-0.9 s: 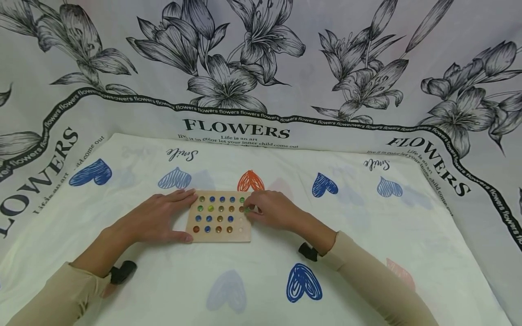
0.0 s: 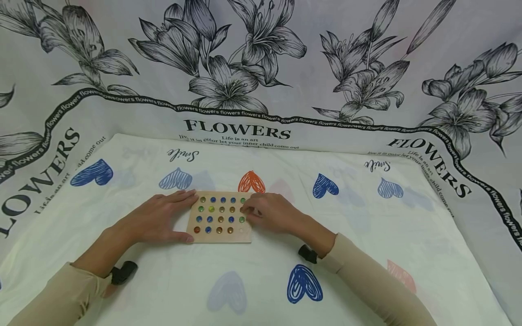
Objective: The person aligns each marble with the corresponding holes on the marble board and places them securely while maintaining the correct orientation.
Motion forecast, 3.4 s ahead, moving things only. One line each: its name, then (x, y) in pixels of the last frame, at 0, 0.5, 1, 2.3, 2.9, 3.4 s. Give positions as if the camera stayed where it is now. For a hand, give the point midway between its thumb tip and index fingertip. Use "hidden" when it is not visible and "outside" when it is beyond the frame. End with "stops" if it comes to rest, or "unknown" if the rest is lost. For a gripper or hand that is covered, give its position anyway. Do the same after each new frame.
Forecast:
amber glass marble: hidden hidden (271, 204) (266, 206) (248, 222) (241, 229)
right hand: (238, 216) (259, 203) (265, 206) (259, 208) (242, 224) (233, 232)

